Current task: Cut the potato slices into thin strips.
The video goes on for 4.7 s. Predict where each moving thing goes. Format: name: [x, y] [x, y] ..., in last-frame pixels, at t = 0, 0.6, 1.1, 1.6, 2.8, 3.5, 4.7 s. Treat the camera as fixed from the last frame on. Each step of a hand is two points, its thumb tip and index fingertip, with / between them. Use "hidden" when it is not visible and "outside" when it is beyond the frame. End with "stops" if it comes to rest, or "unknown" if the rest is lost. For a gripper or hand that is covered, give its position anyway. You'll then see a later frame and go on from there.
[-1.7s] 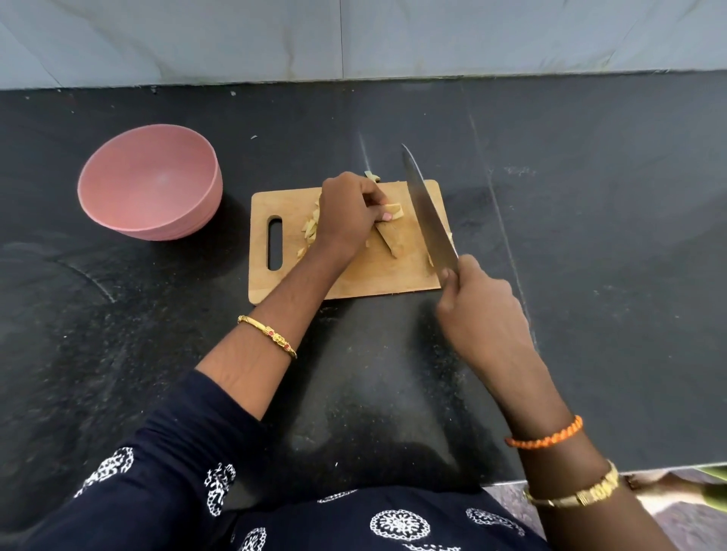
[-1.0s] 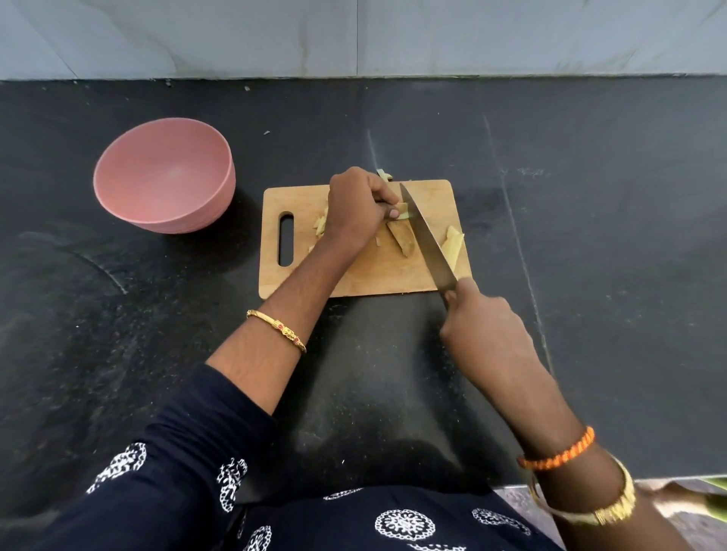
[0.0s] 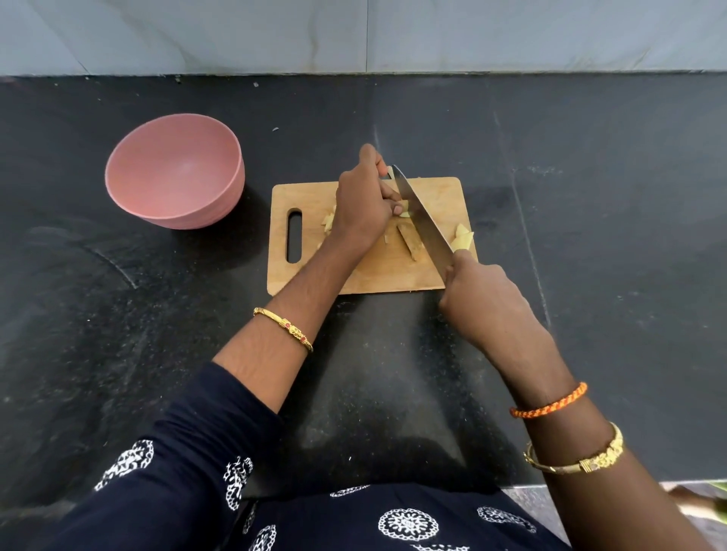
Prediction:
chef's knife with black handle: [441, 252] [446, 242] [441, 250] [448, 250] [430, 247] [419, 242] [461, 272]
brownish potato strip: [410, 241] [410, 241] [410, 241] [410, 241] [410, 241] hidden [432, 257]
left hand: [398, 196]/[386, 171] [398, 201]/[386, 159] [394, 196]/[384, 160] [386, 197]/[383, 158] [383, 197]/[383, 155] [392, 202]/[387, 155] [426, 254]/[434, 234]
right hand: [449, 277]/[449, 274] [455, 255]/[458, 263] [449, 277]/[447, 274] [454, 269]/[455, 278] [433, 267]/[436, 273] [416, 261]/[417, 259] [464, 267]/[466, 296]

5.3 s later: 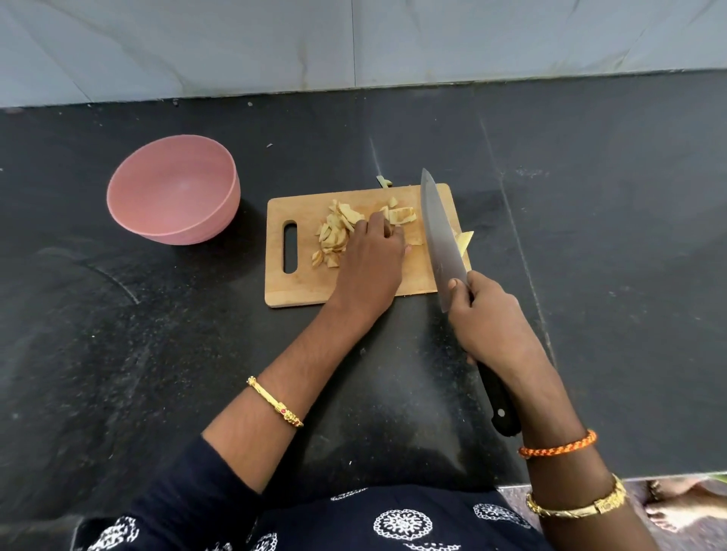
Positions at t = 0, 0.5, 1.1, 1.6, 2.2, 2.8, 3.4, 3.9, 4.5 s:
chef's knife with black handle: [452, 278] [441, 272] [445, 292] [441, 279] [432, 274] [435, 289] [426, 280] [419, 263] [437, 296]
brownish potato strip: [407, 241] [406, 242] [410, 244] [406, 243] [404, 246] [404, 248] [399, 253] stops
left hand: [406, 237]/[397, 231] [400, 234]/[399, 230] [398, 234]/[397, 240] [399, 239]/[399, 229] [398, 241]/[398, 239] [396, 244]/[397, 243] [394, 250]/[396, 243] [392, 251]/[397, 243] [392, 255]/[397, 249]
right hand: [455, 277]/[460, 307] [442, 283]/[446, 295] [454, 317]/[456, 321] [441, 287]/[445, 305] [435, 292]/[440, 309] [440, 306]/[448, 319] [430, 296]/[438, 315] [427, 290]/[425, 289] [446, 310]/[455, 324]

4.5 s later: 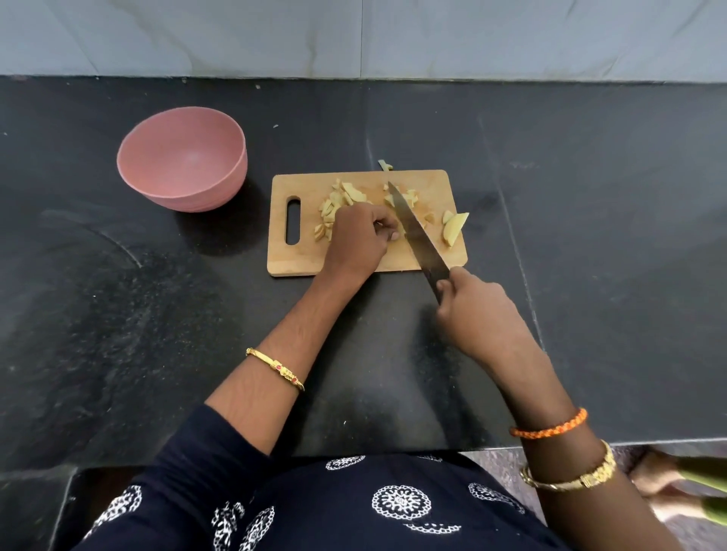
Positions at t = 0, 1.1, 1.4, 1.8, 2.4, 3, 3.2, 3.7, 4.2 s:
chef's knife with black handle: [434, 267] [415, 251] [440, 258] [412, 249] [407, 250] [437, 244] [428, 232] [454, 237] [461, 235]
left hand: [392, 230]/[398, 225] [384, 227]/[390, 227] [389, 231]/[388, 220] [384, 229]/[383, 224] [380, 227]/[385, 220] [387, 204]/[379, 200] [419, 205]/[399, 205] [425, 256]/[420, 237] [422, 285]/[421, 285]
right hand: [443, 280]/[450, 294] [427, 275]/[425, 277] [445, 270]/[453, 289] [415, 258]/[422, 272] [414, 268]/[415, 269] [436, 246]/[439, 272] [426, 228]/[420, 248] [455, 240]/[454, 267] [462, 238]/[463, 265]

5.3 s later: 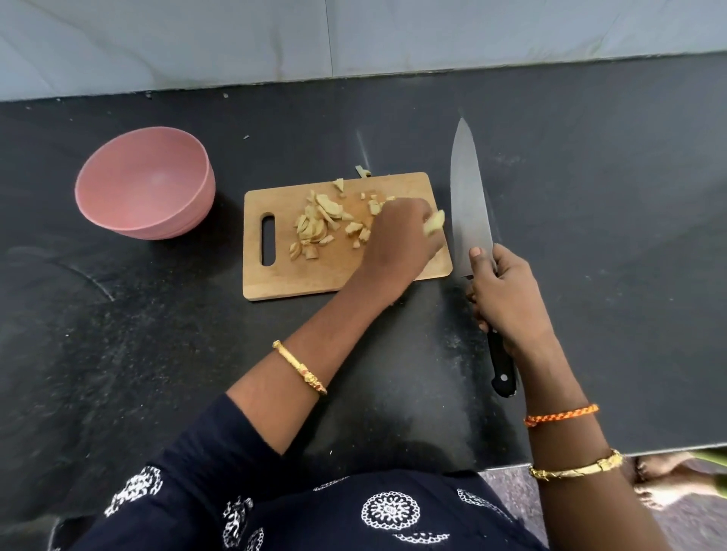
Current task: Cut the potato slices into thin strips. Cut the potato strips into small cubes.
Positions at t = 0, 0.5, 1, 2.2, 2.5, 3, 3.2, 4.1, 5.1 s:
chef's knife with black handle: [474, 242] [449, 248] [405, 252] [394, 242] [384, 271] [394, 273] [395, 260] [446, 253] [414, 248]
yellow potato wedge: [433, 223] [295, 176] [264, 183] [246, 183] [248, 185] [249, 184] [250, 173] [389, 217] [388, 219]
pile of chopped potato pieces: [318, 223] [318, 223] [324, 221] [311, 231] [310, 233] [297, 227] stops
left hand: [438, 225]/[427, 218] [302, 180]/[305, 180] [278, 190]/[281, 188] [262, 189]/[275, 206] [265, 189]/[276, 207] [266, 191]/[274, 200] [264, 180]/[274, 192] [391, 224]/[395, 201] [393, 217]/[387, 202]
right hand: [475, 246]/[478, 275] [451, 250]/[452, 272] [416, 269]/[417, 275] [407, 252]/[386, 229] [392, 285]/[386, 257] [391, 284]/[388, 270] [398, 269]/[388, 276] [449, 259]/[433, 257] [419, 261]/[422, 276]

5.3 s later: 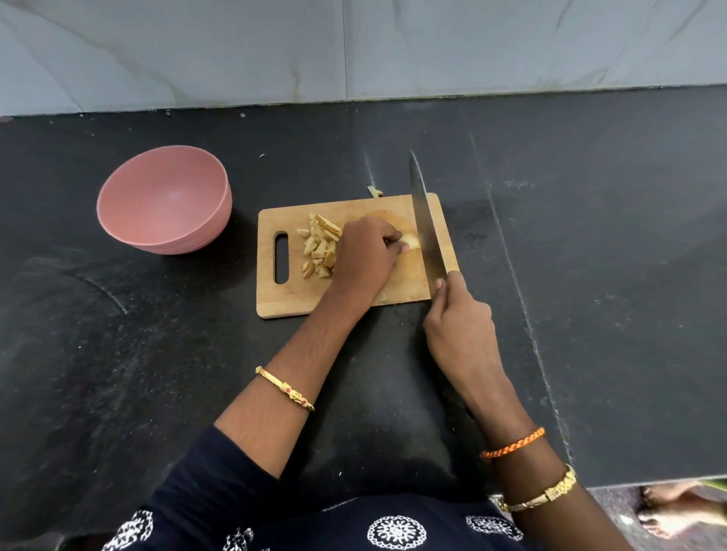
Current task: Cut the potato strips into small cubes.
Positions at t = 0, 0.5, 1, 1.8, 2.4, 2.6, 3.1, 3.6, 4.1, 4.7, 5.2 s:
chef's knife with black handle: [435, 266] [425, 261] [446, 293] [425, 269] [431, 268] [426, 266] [428, 281] [427, 269] [420, 265] [439, 272] [417, 276]
yellow potato wedge: [409, 241] [406, 243] [406, 243] [401, 245] [401, 246] [399, 246] [396, 245] [396, 246] [392, 248] [393, 246] [386, 250]
left hand: [406, 239]/[399, 226] [400, 243]/[398, 228] [400, 245]/[393, 228] [394, 245]/[394, 232] [397, 246]/[393, 230] [397, 246]/[394, 232] [391, 244]/[391, 239] [382, 245]/[385, 237] [380, 246]/[385, 240] [380, 242]/[375, 225] [382, 244]/[370, 220]
right hand: [436, 278]/[438, 298] [430, 288]/[432, 286] [447, 302]/[447, 324] [426, 281]/[432, 288] [435, 282]/[438, 304] [431, 280]/[432, 297] [436, 298]/[440, 307] [433, 283]/[437, 298] [426, 277]/[433, 291] [447, 287]/[454, 309] [427, 287]/[432, 297]

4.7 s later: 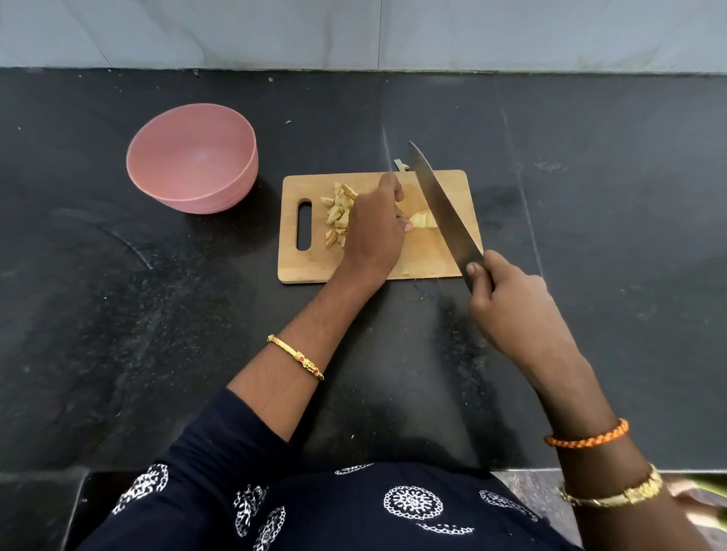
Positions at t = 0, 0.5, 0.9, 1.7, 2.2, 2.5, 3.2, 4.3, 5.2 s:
chef's knife with black handle: [465, 248] [441, 252] [443, 260] [466, 255] [429, 262] [431, 251] [416, 266] [462, 224] [516, 234]
pile of chopped potato pieces: [338, 212] [338, 212] [338, 212] [338, 212] [382, 238] [374, 233] stops
left hand: [404, 216]/[401, 198] [406, 218]/[397, 192] [403, 210]/[395, 190] [419, 216]/[418, 202] [375, 187]/[384, 178] [378, 168]/[383, 170] [342, 189]/[353, 180] [397, 158]/[405, 162] [389, 212]/[387, 189]
right hand: [472, 263]/[477, 286] [450, 263]/[454, 274] [452, 278]/[453, 286] [471, 266]/[470, 283] [437, 271]/[442, 289] [436, 264]/[440, 282] [414, 283]/[417, 283] [458, 238]/[456, 239] [504, 252]/[514, 244]

